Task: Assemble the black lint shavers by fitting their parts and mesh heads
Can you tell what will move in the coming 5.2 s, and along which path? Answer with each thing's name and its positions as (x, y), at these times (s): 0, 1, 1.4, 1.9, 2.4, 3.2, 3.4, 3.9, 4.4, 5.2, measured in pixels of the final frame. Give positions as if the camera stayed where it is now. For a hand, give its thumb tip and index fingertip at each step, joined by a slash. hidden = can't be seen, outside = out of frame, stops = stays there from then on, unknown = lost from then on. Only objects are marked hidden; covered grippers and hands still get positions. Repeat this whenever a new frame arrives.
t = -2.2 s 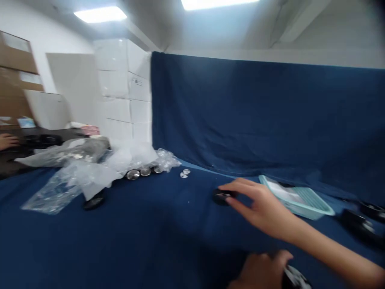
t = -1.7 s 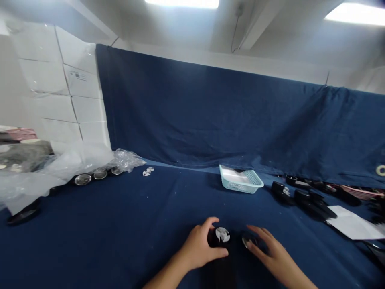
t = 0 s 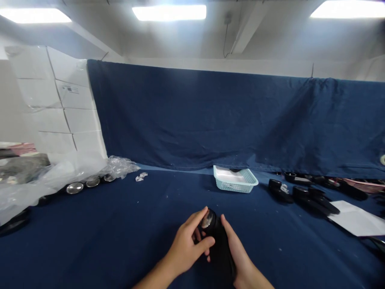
black lint shaver body: (220, 247) (215, 230) (216, 229) (212, 231) (216, 227) (214, 231) (215, 228) (215, 231) (214, 228) (214, 234)
round metal mesh head with black rim: (208, 220) (197, 229) (200, 227) (196, 229) (202, 224) (197, 230) (200, 225) (204, 227) (201, 225) (197, 234)
left hand: (211, 236)/(208, 209) (197, 215)/(209, 236) (201, 221)/(206, 219) (196, 215)/(204, 236) (205, 226)/(205, 217) (199, 218)/(203, 231) (205, 228)/(205, 222) (208, 241)/(205, 215) (206, 232)/(204, 217) (197, 219)/(205, 240)
right hand: (221, 215)/(203, 231) (211, 242)/(213, 213) (214, 234)/(216, 213) (210, 240)/(212, 214) (216, 226)/(216, 213) (213, 237)/(214, 215) (215, 230)/(215, 214) (218, 222)/(213, 217) (215, 223)/(211, 216) (212, 248)/(210, 219)

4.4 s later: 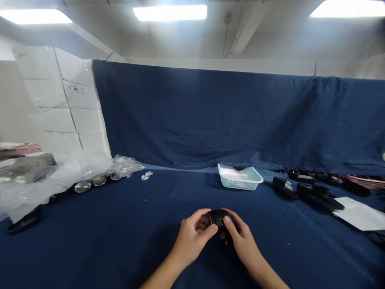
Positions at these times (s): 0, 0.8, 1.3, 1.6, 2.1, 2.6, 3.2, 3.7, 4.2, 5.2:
black lint shaver body: (224, 222) (224, 228) (224, 229) (225, 224) (238, 247) (239, 254) (230, 240) (229, 244) (230, 245) (234, 247)
round metal mesh head with black rim: (211, 220) (207, 228) (207, 229) (210, 223) (218, 228) (221, 229) (213, 229) (208, 226) (209, 225) (214, 225)
left hand: (217, 226)/(214, 212) (207, 215)/(215, 234) (207, 213)/(217, 237) (212, 219)/(215, 223) (217, 245)/(221, 217) (226, 249)/(228, 231) (218, 240)/(217, 220) (216, 230)/(213, 217) (214, 232)/(213, 215) (218, 235)/(217, 214)
right hand: (225, 217)/(220, 211) (224, 241)/(220, 213) (223, 241)/(219, 216) (226, 224)/(222, 209) (228, 213)/(218, 225) (226, 214)/(219, 230) (224, 215)/(217, 225) (221, 216)/(214, 218) (223, 214)/(214, 219) (226, 216)/(218, 223)

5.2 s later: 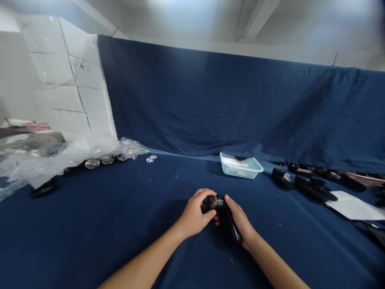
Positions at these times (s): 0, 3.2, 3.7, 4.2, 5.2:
black lint shaver body: (229, 221) (238, 227) (238, 228) (232, 218) (193, 183)
round metal mesh head with black rim: (212, 202) (225, 216) (225, 217) (217, 204) (183, 187)
left hand: (216, 211)/(216, 193) (233, 243)/(235, 207) (229, 248)/(238, 213) (225, 222)/(226, 197) (182, 177)/(190, 182)
right hand: (224, 196)/(216, 202) (224, 218)/(223, 205) unknown

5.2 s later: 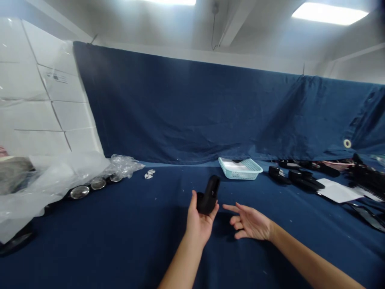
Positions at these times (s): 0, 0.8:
black lint shaver body: (209, 197) (149, 216)
round metal mesh head with black rim: (199, 202) (129, 218)
left hand: (197, 192)/(206, 196) (147, 214)/(136, 208)

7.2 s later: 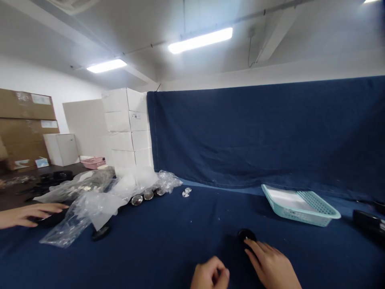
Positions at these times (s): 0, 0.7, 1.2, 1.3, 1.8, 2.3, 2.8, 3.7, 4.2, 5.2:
black lint shaver body: (250, 243) (258, 244) (251, 243) (253, 245) (252, 246) (248, 244) (251, 249) (247, 256) stops
small white and silver blade rotor: (186, 194) (186, 194) (186, 194) (186, 194) (186, 194) (189, 189) (240, 227) (239, 231) stops
left hand: (228, 270)/(227, 280) (188, 200)/(185, 194) (188, 196)/(187, 191) (183, 201)/(184, 196) (188, 198)/(186, 189) (192, 190)/(193, 187) (242, 231)/(248, 227) (235, 230)/(240, 230) (234, 232)/(241, 232) (237, 236)/(241, 237)
right hand: (252, 250)/(245, 241) (263, 252)/(259, 233) (257, 253)/(252, 234) (258, 254)/(253, 234) (255, 257)/(251, 236) (251, 261)/(248, 235) (256, 262)/(250, 234) (254, 271)/(245, 239) stops

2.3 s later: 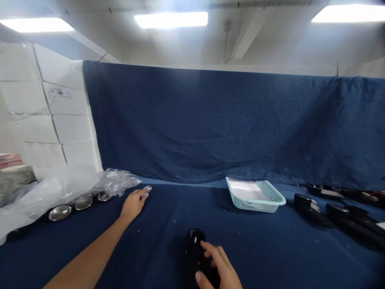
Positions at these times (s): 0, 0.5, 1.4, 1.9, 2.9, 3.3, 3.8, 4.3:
black lint shaver body: (199, 255) (198, 266) (192, 277) (191, 279) (193, 276) (194, 276) (195, 280) (194, 284)
small white and silver blade rotor: (145, 193) (190, 239) (188, 243) (187, 245) (188, 245) (187, 244) (190, 244) (193, 248)
left hand: (146, 194)/(149, 190) (188, 247)/(197, 238) (181, 246)/(187, 243) (179, 249)/(188, 247) (182, 253)/(187, 253) (183, 254)/(187, 250) (186, 263)/(192, 246) (187, 267)/(195, 252)
right hand: (199, 277)/(200, 244) (202, 281)/(200, 245) outside/(192, 254) outside/(192, 254) outside/(193, 254) outside/(193, 254) outside/(202, 244) outside/(198, 244)

